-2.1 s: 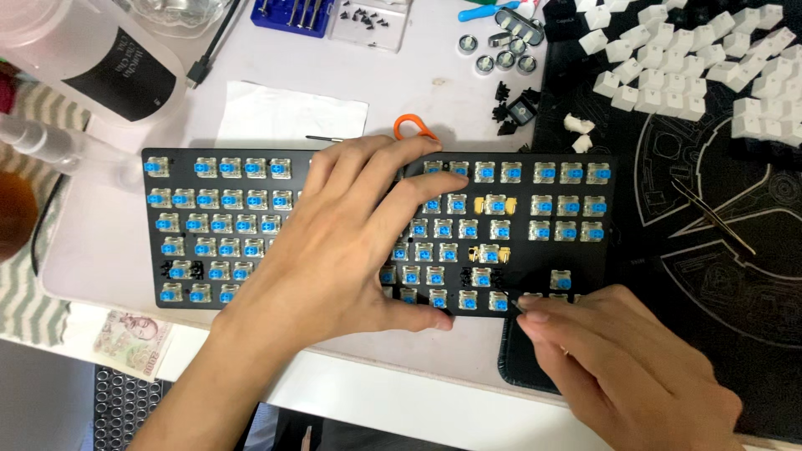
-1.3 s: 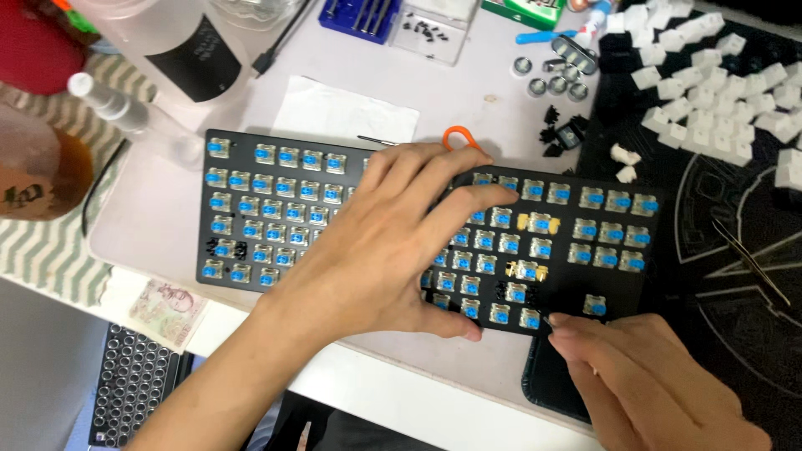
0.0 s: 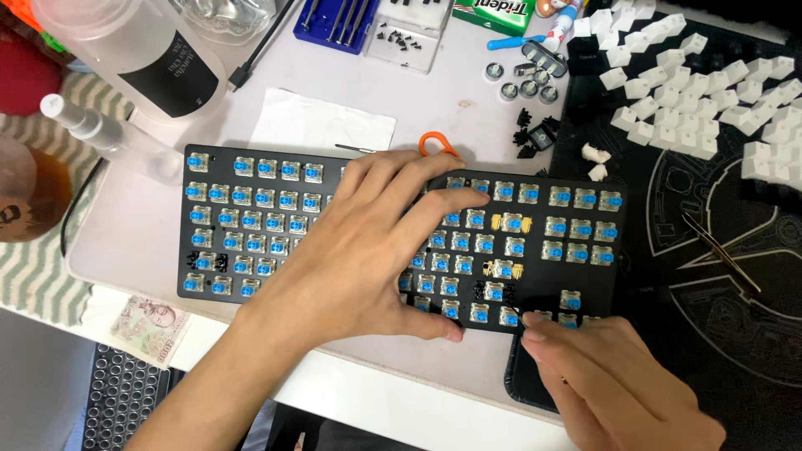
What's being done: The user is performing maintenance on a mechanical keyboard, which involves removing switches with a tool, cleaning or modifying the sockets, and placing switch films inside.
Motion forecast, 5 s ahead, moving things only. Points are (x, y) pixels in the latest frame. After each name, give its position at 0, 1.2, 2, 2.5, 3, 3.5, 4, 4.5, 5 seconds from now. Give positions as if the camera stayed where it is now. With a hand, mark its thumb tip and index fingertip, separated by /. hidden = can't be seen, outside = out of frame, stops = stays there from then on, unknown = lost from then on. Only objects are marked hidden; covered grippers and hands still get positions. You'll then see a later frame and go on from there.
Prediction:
gold tweezers: (722, 252) (747, 232) (549, 302) (544, 298) (549, 301) (543, 299) stops
small silver precision screwdriver: (528, 328) (689, 272) stops
left hand: (457, 346)/(477, 200) (472, 339)/(487, 205) (468, 343)/(480, 198) stops
right hand: (535, 343)/(529, 337) (747, 240)/(751, 234) (548, 312)/(552, 293) (545, 305)/(551, 299) (560, 304)/(556, 303) (548, 304)/(546, 301) (555, 303)/(548, 305) (559, 306)/(550, 305) (550, 306)/(548, 303)

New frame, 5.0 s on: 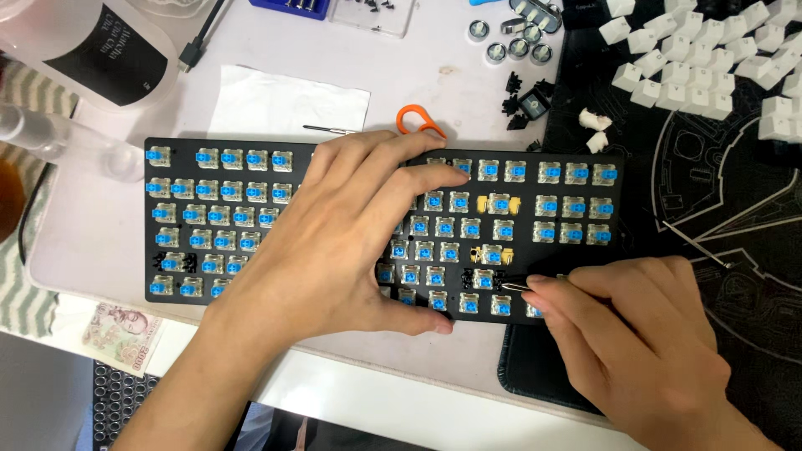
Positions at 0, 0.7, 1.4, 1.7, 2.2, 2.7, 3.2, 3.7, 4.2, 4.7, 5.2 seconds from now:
black mechanical keyboard with blue switches: (382, 232) (380, 241) (382, 232) (377, 232) (378, 232) (375, 236) (367, 236) (367, 238) (381, 236) stops
gold tweezers: (530, 287) (592, 298) (571, 276) (557, 272) (546, 272) (540, 252) (479, 259) (539, 260) (537, 282) (529, 282) (529, 282)
left hand: (451, 334)/(456, 179) (444, 334)/(472, 206) (449, 342)/(466, 169) (449, 342)/(466, 168) (449, 342)/(464, 169) (446, 345)/(461, 171) (445, 347)/(458, 167) (446, 344)/(457, 164) (448, 336)/(458, 162) (449, 335)/(463, 169) (451, 338)/(463, 175)
right hand: (541, 291)/(538, 287) (591, 311)/(603, 280) (534, 286)/(542, 266) (519, 272)/(527, 271) (524, 268)/(523, 278) (533, 255)/(527, 267) (488, 255)/(482, 261) (568, 278)/(533, 238) (545, 285)/(544, 277) stops

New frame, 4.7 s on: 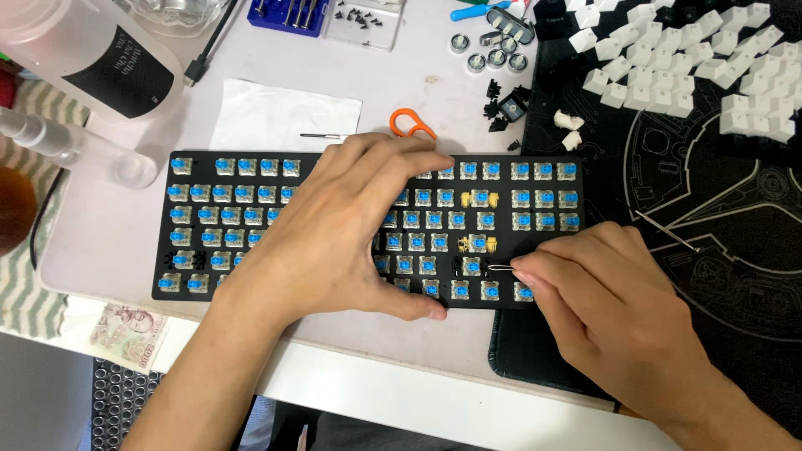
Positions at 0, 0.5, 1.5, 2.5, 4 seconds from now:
gold tweezers: (511, 267) (512, 267) (514, 265) (687, 176) (684, 177)
small silver precision screwdriver: (667, 232) (667, 232) (667, 232) (667, 232) (460, 178)
left hand: (440, 321)/(446, 165) (442, 322)/(447, 170) (437, 317)/(449, 170) (447, 308)/(451, 244) (448, 305)/(422, 276)
right hand: (531, 266)/(521, 265) (531, 267)/(522, 263) (536, 266)/(524, 262) (685, 183)/(686, 165) (434, 219)/(440, 175)

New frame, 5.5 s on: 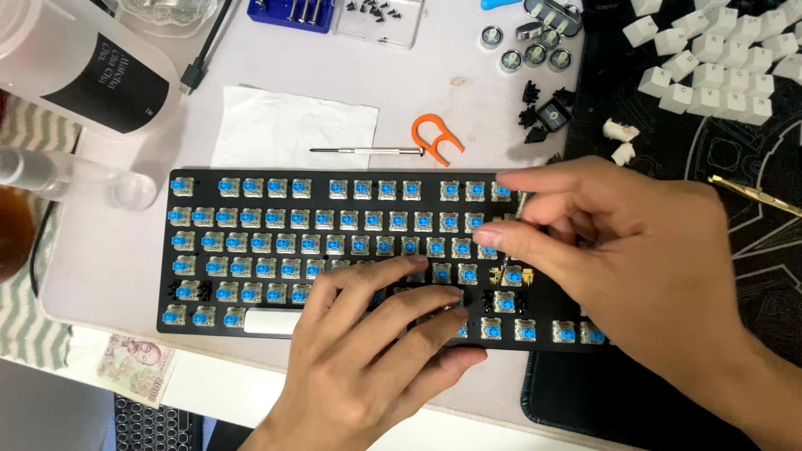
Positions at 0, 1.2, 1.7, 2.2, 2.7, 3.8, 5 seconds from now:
gold tweezers: (756, 195) (756, 195) (756, 195) (756, 195) (756, 195) (757, 174) (524, 309)
small silver precision screwdriver: (518, 219) (646, 273) (545, 249) (533, 249) (532, 241) (764, 274) (764, 274)
left hand: (483, 354)/(457, 321) (478, 355)/(482, 294) (492, 365)/(487, 296) (489, 360)/(494, 303) (493, 359)/(489, 305) stops
right hand: (491, 231)/(505, 186) (609, 294)/(614, 276) (532, 227)/(531, 220) (528, 215)/(522, 215) (517, 218)/(513, 218) (764, 181)/(776, 175) (540, 335)/(527, 320)

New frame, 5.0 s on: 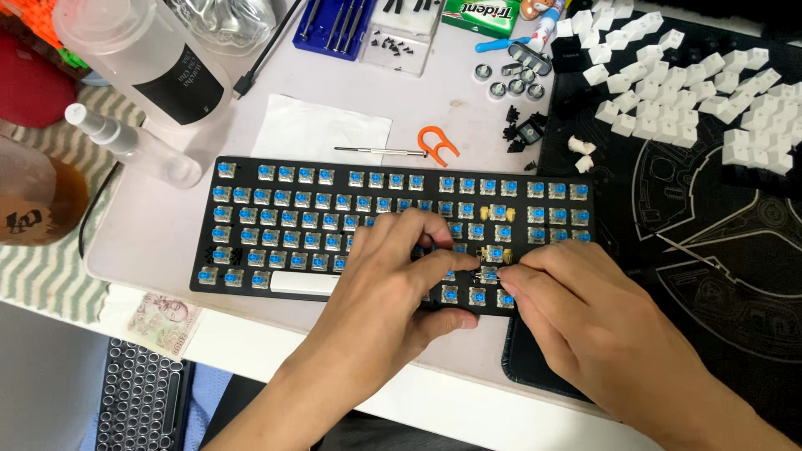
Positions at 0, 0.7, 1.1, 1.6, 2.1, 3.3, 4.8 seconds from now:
gold tweezers: (505, 273) (506, 278) (514, 270) (509, 277) (505, 273) (527, 280) (531, 269)
right hand: (517, 294)/(507, 279) (525, 292)/(509, 278) (537, 285)/(522, 267) (520, 294)/(512, 275) (516, 291)/(506, 281) (545, 293)/(536, 279) (547, 281)/(539, 262)

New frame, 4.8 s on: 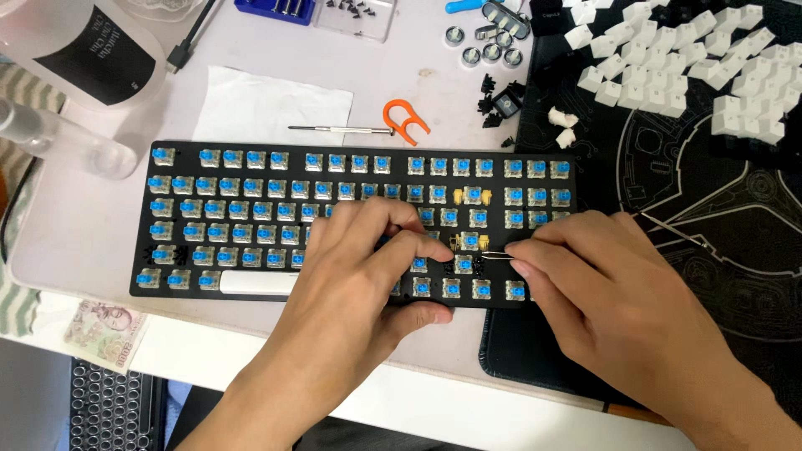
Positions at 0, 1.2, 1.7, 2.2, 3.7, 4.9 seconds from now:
black mechanical keyboard with blue switches: (357, 223) (360, 222) (368, 229) (378, 231) (364, 227) (383, 227)
gold tweezers: (508, 256) (548, 248) (666, 277) (664, 290) stops
small silver precision screwdriver: (673, 231) (673, 231) (673, 231) (676, 215) (590, 267) (644, 254)
left hand: (450, 315)/(440, 256) (450, 318)/(444, 252) (488, 320)/(487, 245) (490, 321)/(493, 250) (488, 323)/(480, 267) (477, 271)/(477, 273)
right hand: (524, 269)/(516, 249) (565, 255)/(560, 247) (668, 271)/(663, 239) (695, 234)/(690, 226) (594, 286)/(585, 269) (655, 269)/(649, 256)

